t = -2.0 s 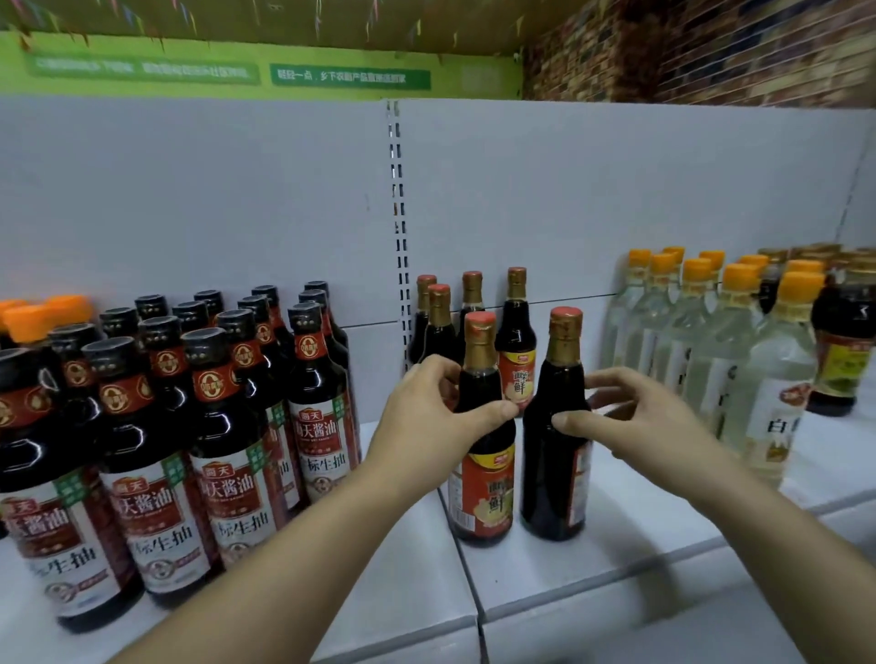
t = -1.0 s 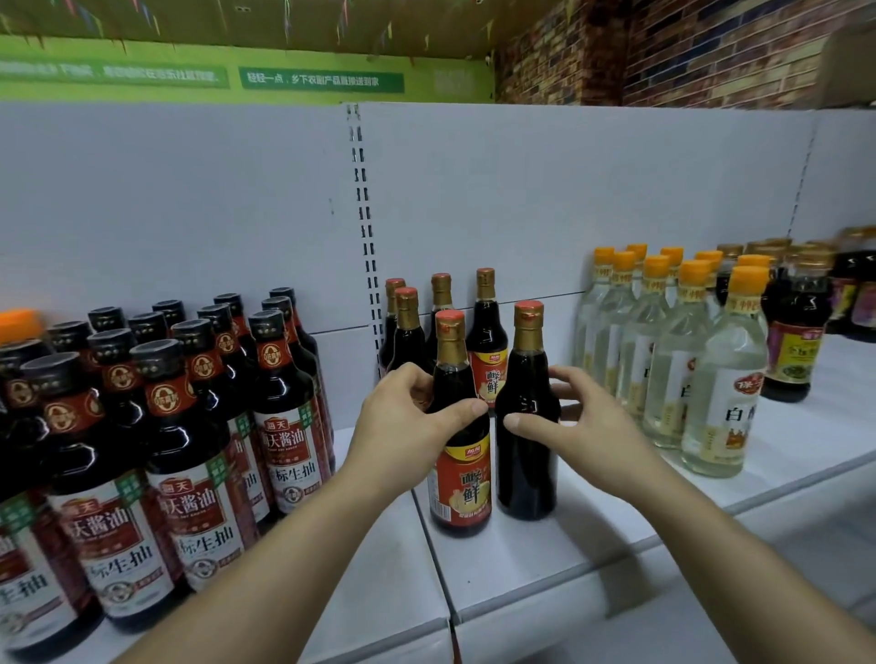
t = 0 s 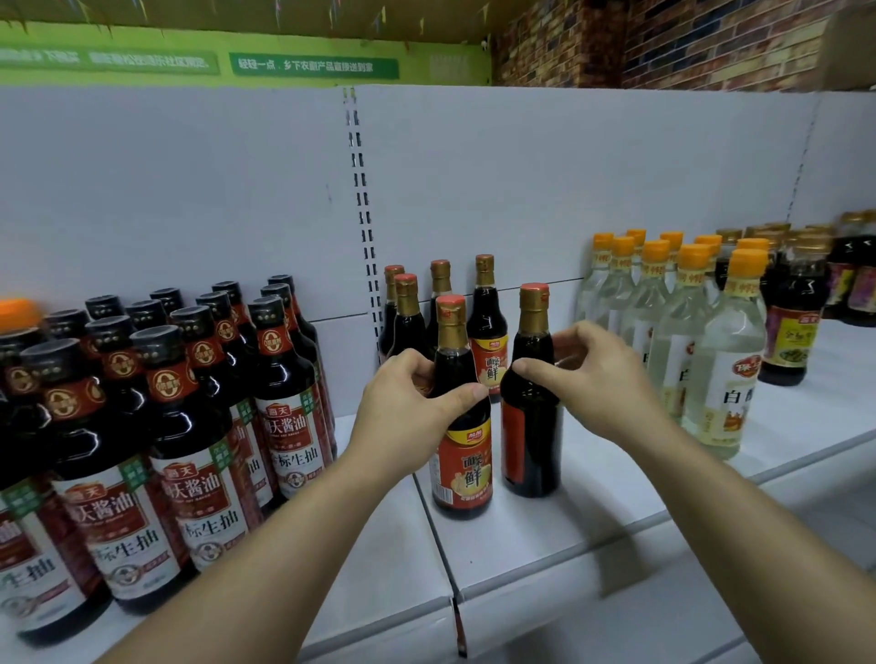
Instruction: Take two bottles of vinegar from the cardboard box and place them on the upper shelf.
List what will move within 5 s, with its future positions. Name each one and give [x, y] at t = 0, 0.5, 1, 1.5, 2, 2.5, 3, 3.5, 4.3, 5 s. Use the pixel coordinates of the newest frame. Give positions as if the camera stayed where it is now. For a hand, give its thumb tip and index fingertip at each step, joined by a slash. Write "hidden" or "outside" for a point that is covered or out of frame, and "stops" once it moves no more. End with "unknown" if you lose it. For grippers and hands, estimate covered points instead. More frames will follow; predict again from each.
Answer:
dark vinegar bottle with red cap and red label: [460, 419] [460, 418] [463, 417] [462, 411] [472, 390] [469, 370] [464, 361] stops
dark vinegar bottle with red cap and red label: [531, 398] [530, 397] [531, 394] [533, 393] [530, 374] [518, 357] [505, 351] stops
left hand: [483, 381]/[448, 374] [482, 382]/[446, 374] [482, 377]/[449, 367] [497, 477]/[447, 422] [497, 444]/[462, 427] [489, 418]/[456, 424] [481, 407]/[462, 431] [478, 403]/[456, 432] [413, 453]/[394, 479] [216, 516]/[226, 526]
right hand: [513, 361]/[544, 348] [546, 363]/[527, 340] [522, 395]/[536, 360] [525, 452]/[553, 404] [532, 430]/[538, 389] [516, 402]/[528, 372] [507, 396]/[518, 369] [496, 397]/[511, 377] [464, 394]/[477, 396] [302, 498]/[329, 504]

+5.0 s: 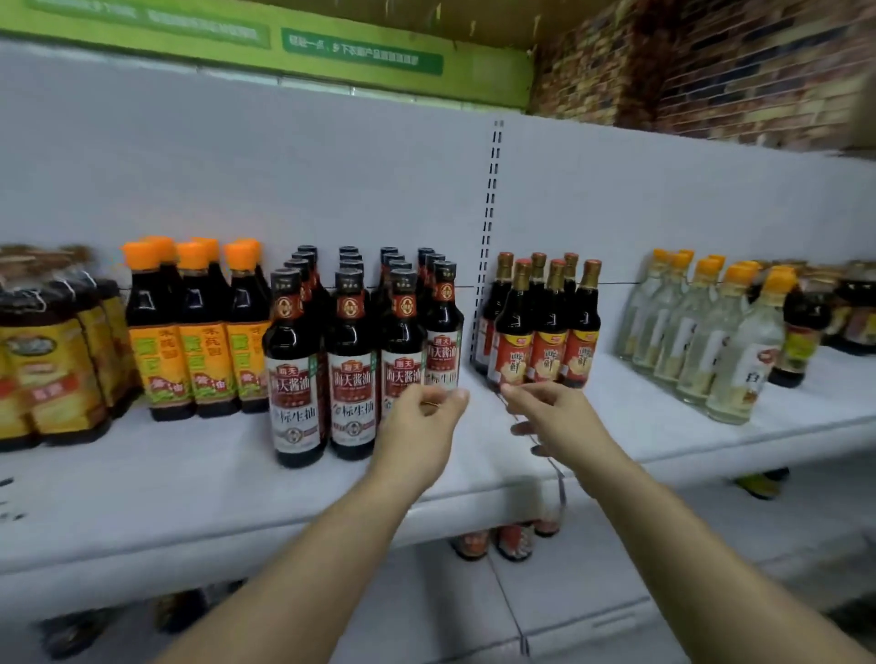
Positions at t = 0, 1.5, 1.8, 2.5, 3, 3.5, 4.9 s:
left hand: [462, 381]/[451, 394] outside outside outside outside outside outside
right hand: [504, 381]/[506, 393] outside outside outside outside outside outside

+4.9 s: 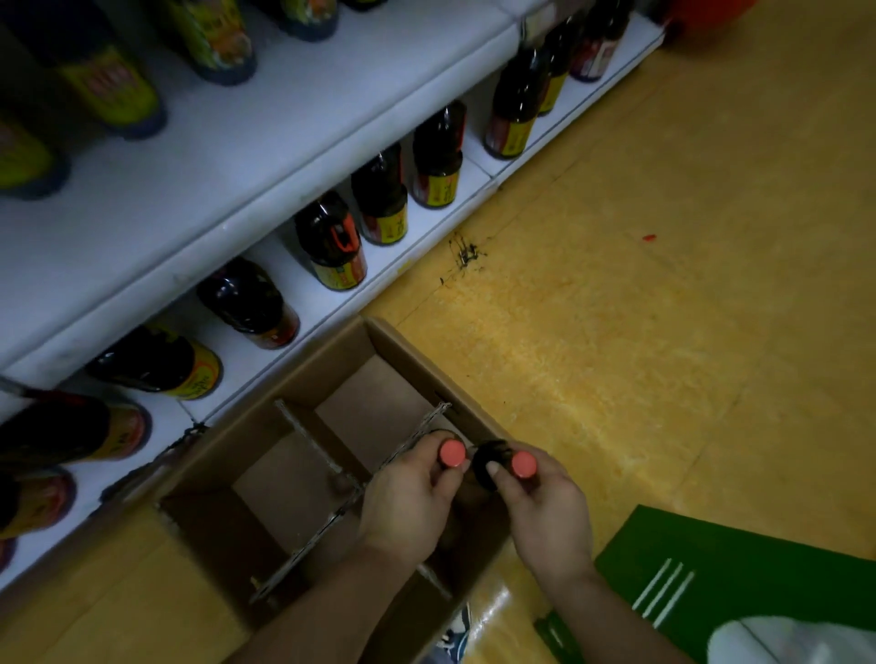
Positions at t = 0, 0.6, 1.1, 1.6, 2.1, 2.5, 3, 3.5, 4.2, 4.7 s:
dark vinegar bottle with red cap and red label: [442, 460] [432, 509] hidden hidden hidden hidden hidden hidden hidden hidden
dark vinegar bottle with red cap and red label: [502, 465] [614, 537] hidden hidden hidden hidden hidden hidden hidden hidden
left hand: [462, 462]/[458, 439] [539, 458]/[513, 473] unknown
right hand: [494, 464]/[501, 451] [620, 468]/[624, 437] unknown

